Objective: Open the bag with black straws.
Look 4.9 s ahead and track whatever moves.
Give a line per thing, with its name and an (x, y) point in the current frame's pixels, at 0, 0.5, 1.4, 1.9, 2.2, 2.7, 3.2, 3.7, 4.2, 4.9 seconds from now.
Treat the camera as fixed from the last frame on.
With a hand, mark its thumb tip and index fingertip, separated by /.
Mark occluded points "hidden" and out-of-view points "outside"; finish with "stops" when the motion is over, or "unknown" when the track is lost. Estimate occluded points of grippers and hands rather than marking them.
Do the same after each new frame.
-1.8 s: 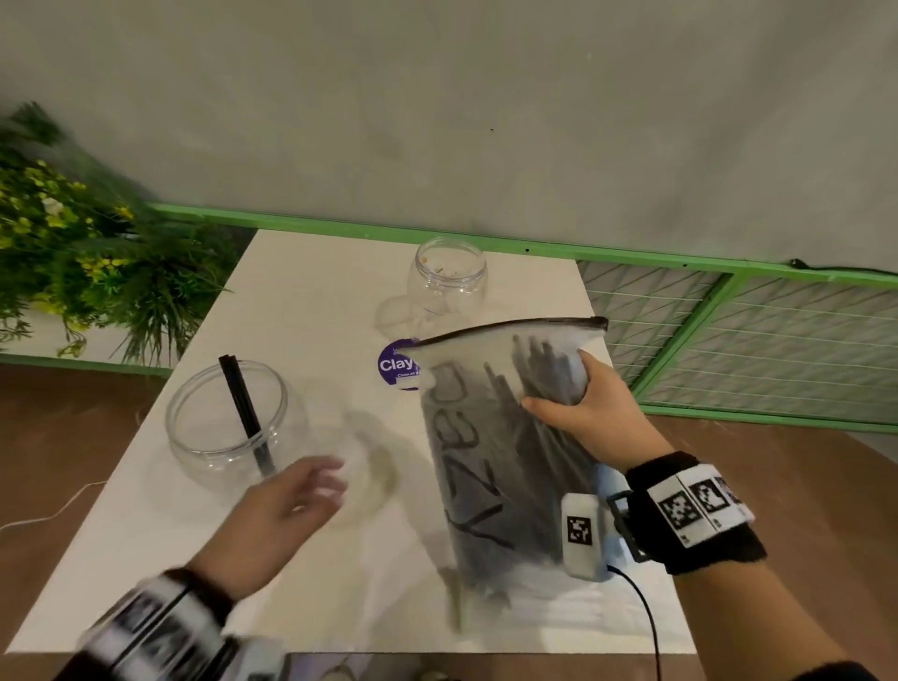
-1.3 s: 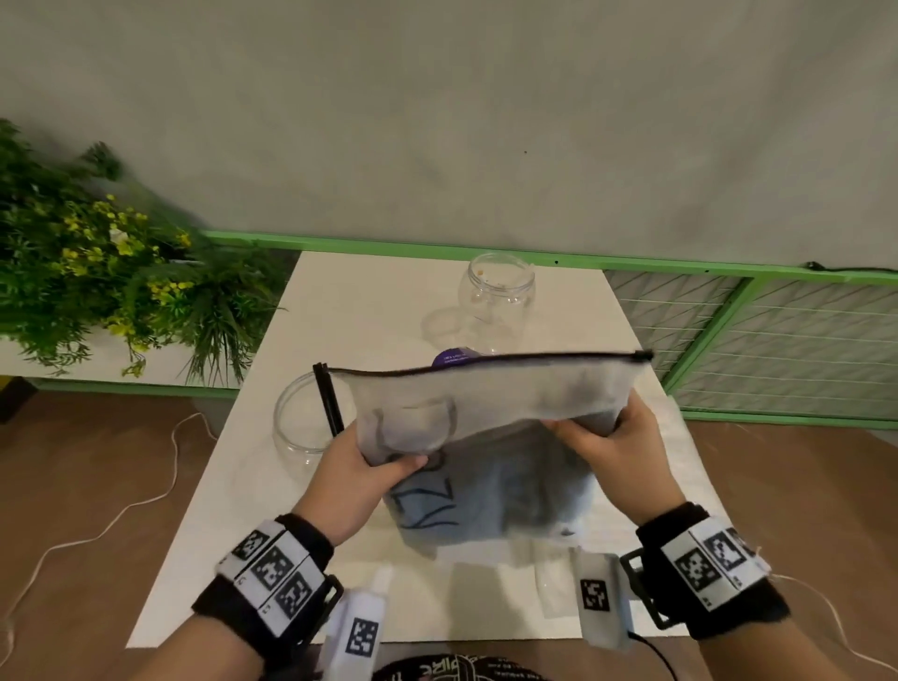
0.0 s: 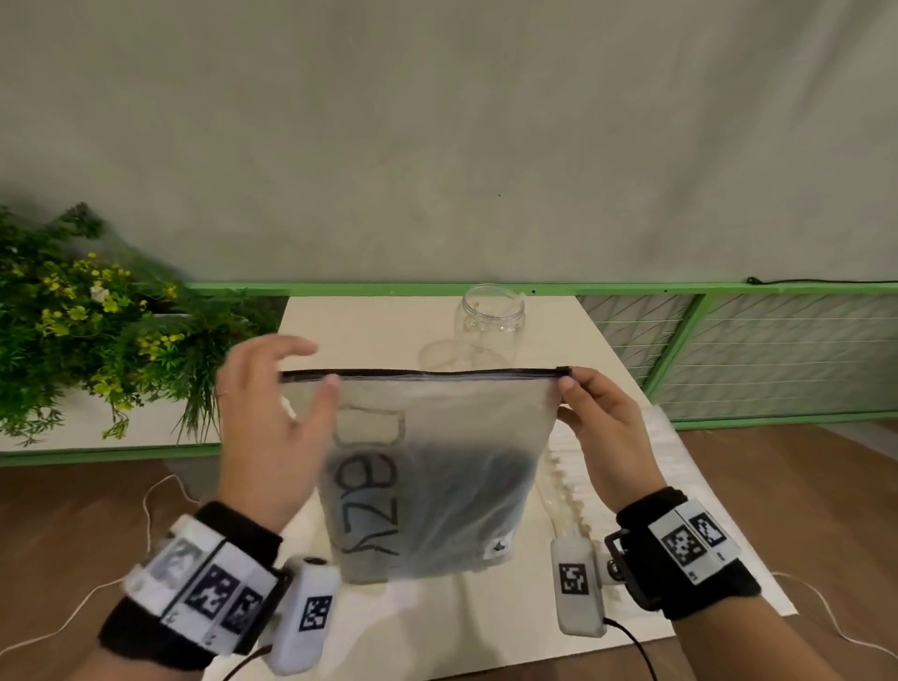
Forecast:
translucent zip bag: (428, 470) (354, 426) (467, 472) (496, 481) (480, 493) (480, 452) (486, 469) (491, 502) (486, 507) (486, 523)
bundle of black straws: (438, 503) (502, 500) (463, 504) (496, 511) (483, 513) (429, 398) (438, 431) (472, 448) (476, 461) (482, 476)
left hand: (335, 376)/(321, 354) (573, 385)/(557, 392) (397, 390)/(397, 355) (456, 423)/(454, 419) (439, 447)/(435, 444) (433, 421)/(409, 406) (459, 449)/(438, 392) (462, 457)/(453, 381) (461, 471)/(461, 390) (471, 492)/(476, 409)
right hand: (562, 381)/(553, 381) (566, 397)/(565, 404) (599, 389)/(605, 386) (594, 400)/(593, 377) (527, 450)/(518, 426) (546, 365)/(516, 351) (559, 407)/(529, 403) (583, 480)/(533, 472) (521, 520)/(533, 513) (542, 522)/(524, 510)

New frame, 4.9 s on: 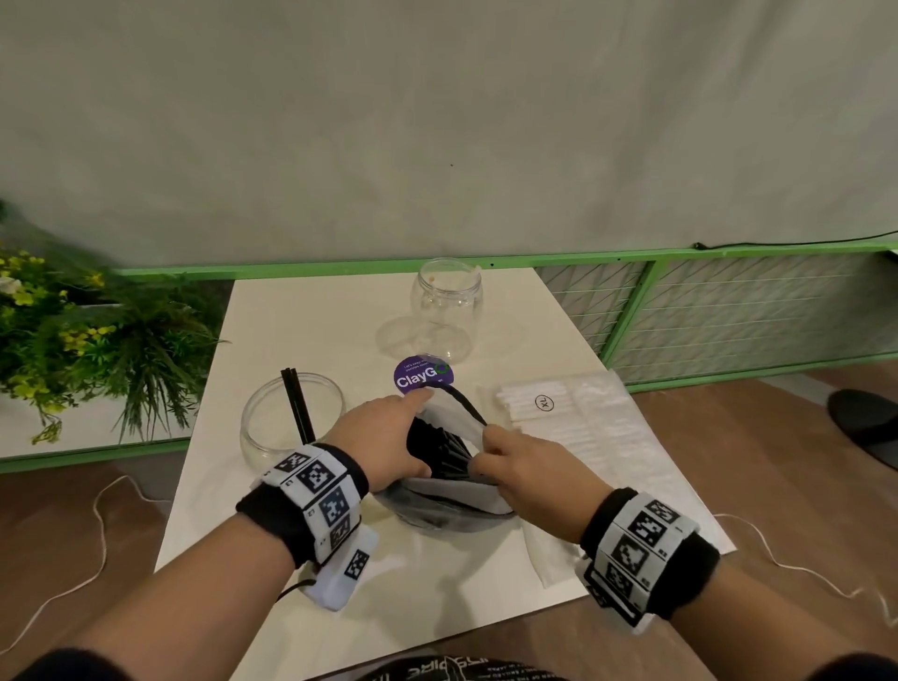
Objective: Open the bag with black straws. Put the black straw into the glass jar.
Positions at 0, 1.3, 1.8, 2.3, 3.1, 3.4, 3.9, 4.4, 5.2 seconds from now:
translucent zip bag: (446, 497) (402, 522) (427, 520) (408, 525) (403, 512) (387, 515) (383, 524) (386, 532) (395, 517)
bundle of black straws: (441, 451) (405, 456) (411, 461) (403, 459) (398, 457) (393, 461) (391, 468) (390, 463) (396, 442)
left hand: (431, 468)/(432, 385) (379, 425)/(382, 429) (417, 519)/(388, 429) (410, 497)/(390, 439) (378, 493)/(373, 436) (350, 456)/(345, 467) (346, 469)/(343, 484) (367, 499)/(361, 473) (354, 491)/(351, 477)
right hand: (501, 491)/(483, 481) (441, 467)/(444, 445) (446, 465)/(439, 430) (401, 476)/(397, 403) (439, 437)/(421, 422) (437, 436)/(414, 422) (435, 443)/(406, 424) (376, 490)/(376, 425) (398, 453)/(396, 396)

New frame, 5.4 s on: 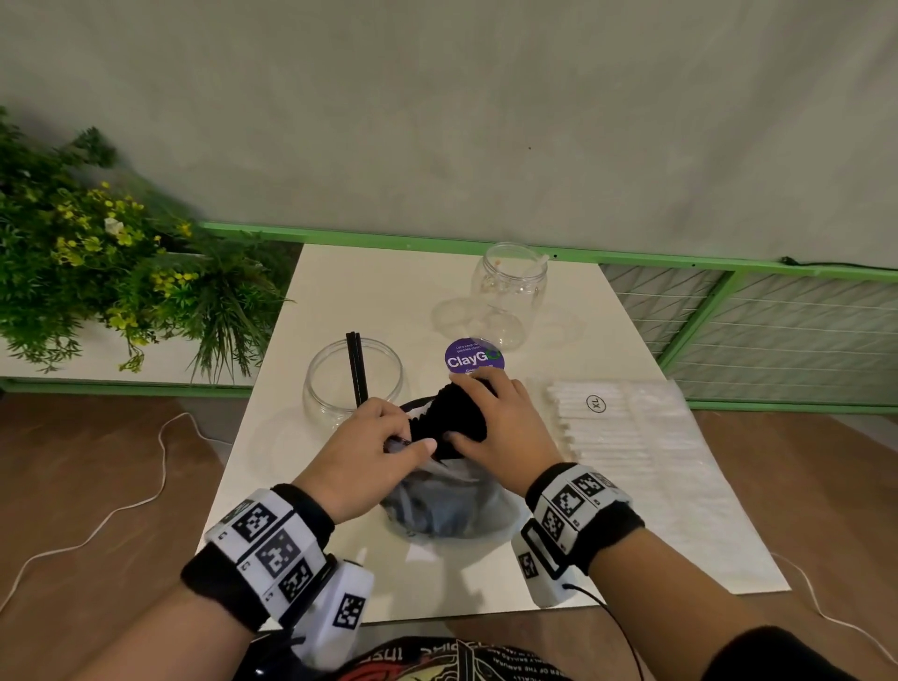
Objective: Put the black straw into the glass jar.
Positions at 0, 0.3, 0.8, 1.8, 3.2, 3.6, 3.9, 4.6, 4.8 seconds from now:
bundle of black straws: (452, 417) (456, 426) (476, 415) (477, 432) (469, 424) stops
left hand: (433, 443)/(401, 456) (413, 459)/(400, 451) (426, 439)/(396, 461) (439, 444)/(434, 415) (429, 416)/(420, 414) (427, 413)/(419, 411) (424, 411)/(426, 398) (435, 476)/(437, 401) (442, 481)/(440, 406)
right hand: (449, 434)/(454, 377) (477, 411)/(466, 379) (441, 525)/(446, 461) (496, 481)/(511, 445) (492, 428)/(492, 425) (521, 428)/(529, 377) (441, 538)/(446, 470) (464, 509)/(463, 487) (479, 471)/(480, 457)

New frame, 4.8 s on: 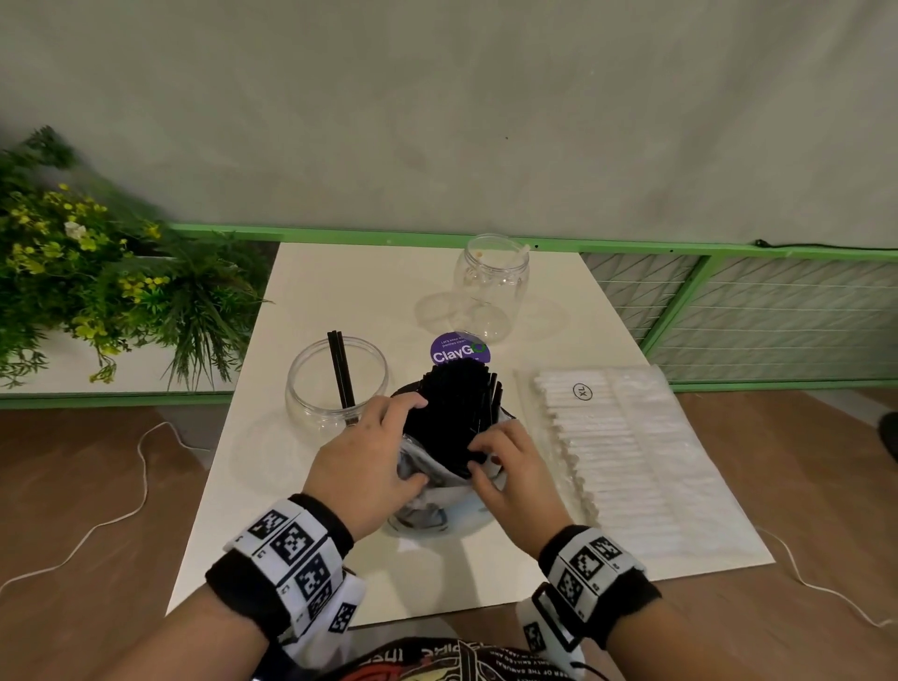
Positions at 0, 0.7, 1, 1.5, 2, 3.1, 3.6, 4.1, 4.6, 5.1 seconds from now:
translucent zip bag: (443, 497) (424, 506) (434, 491) (442, 487) (435, 492) (441, 485) (423, 490) (420, 492) (422, 481) (430, 484)
bundle of black straws: (456, 414) (445, 414) (442, 410) (452, 410) (439, 409) (447, 405) stops
left hand: (432, 478)/(427, 403) (409, 459)/(418, 407) (399, 454)/(408, 401) (401, 454)/(408, 405) (400, 458)/(409, 407) (392, 455)/(399, 406) (390, 463)/(405, 408) (396, 462)/(415, 423) (397, 459)/(409, 435) (413, 464)/(392, 469)
right hand: (470, 466)/(470, 451) (441, 481)/(449, 458) (469, 430)/(478, 385) (490, 411)/(506, 360) (440, 431)/(463, 366) (476, 419)/(494, 377) (418, 514)/(421, 450) (437, 521)/(432, 472) (457, 505)/(453, 483) (441, 504)/(438, 471)

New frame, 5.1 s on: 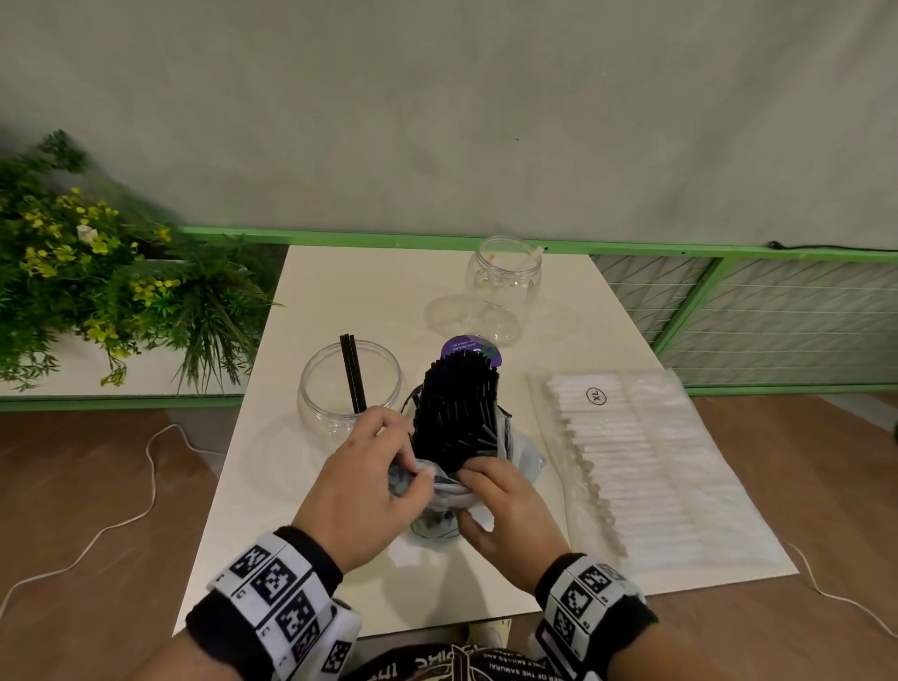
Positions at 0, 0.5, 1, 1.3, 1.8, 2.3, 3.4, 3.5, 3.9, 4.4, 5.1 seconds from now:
bundle of black straws: (457, 407) (458, 409) (445, 411) (445, 409) (441, 409) (467, 413) (481, 419) (484, 416) (470, 423) stops
left hand: (429, 472)/(409, 477) (415, 470)/(426, 463) (414, 470)/(427, 467) (408, 476)/(425, 473) (403, 480)/(422, 479) (398, 480)/(415, 479) (415, 484)/(436, 437) (421, 482)/(443, 437) (432, 501)/(432, 456) (438, 484)/(406, 483) (420, 474)/(438, 465)
right hand: (456, 511)/(453, 478) (465, 472)/(479, 434) (440, 491)/(464, 405) (449, 485)/(470, 421) (449, 484)/(461, 451) (505, 387)/(517, 379) (462, 521)/(463, 470) (456, 538)/(457, 480) (469, 524)/(467, 513) (467, 537)/(466, 512) (479, 502)/(471, 460)

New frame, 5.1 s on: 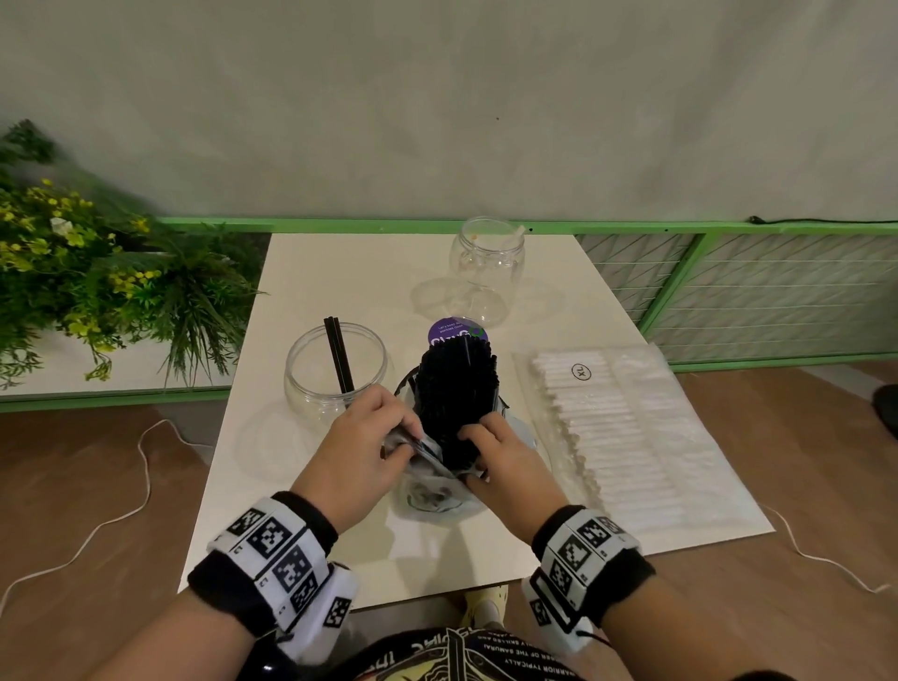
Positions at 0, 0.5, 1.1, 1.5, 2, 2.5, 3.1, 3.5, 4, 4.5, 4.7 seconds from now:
translucent zip bag: (438, 477) (435, 477) (430, 481) (429, 482) (438, 479) (456, 472) (456, 472) (452, 469) (443, 472) (447, 461) (445, 464)
left hand: (406, 448)/(423, 438) (421, 435)/(388, 427) (387, 452)/(370, 411) (417, 484)/(425, 441) (427, 466)/(424, 430) (423, 459)/(426, 429) (425, 461)/(429, 433) (419, 461)/(426, 430) (424, 471)/(431, 435) (423, 456)/(428, 427) (427, 457)/(432, 431)
right hand: (467, 475)/(458, 435) (461, 476)/(460, 430) (454, 473)/(455, 440) (450, 484)/(452, 448) (457, 462)/(458, 442) (504, 374)/(538, 314) (492, 368)/(489, 306) (474, 399)/(462, 367) (477, 479)/(468, 455) (476, 472)/(470, 453) (470, 449)/(487, 416)

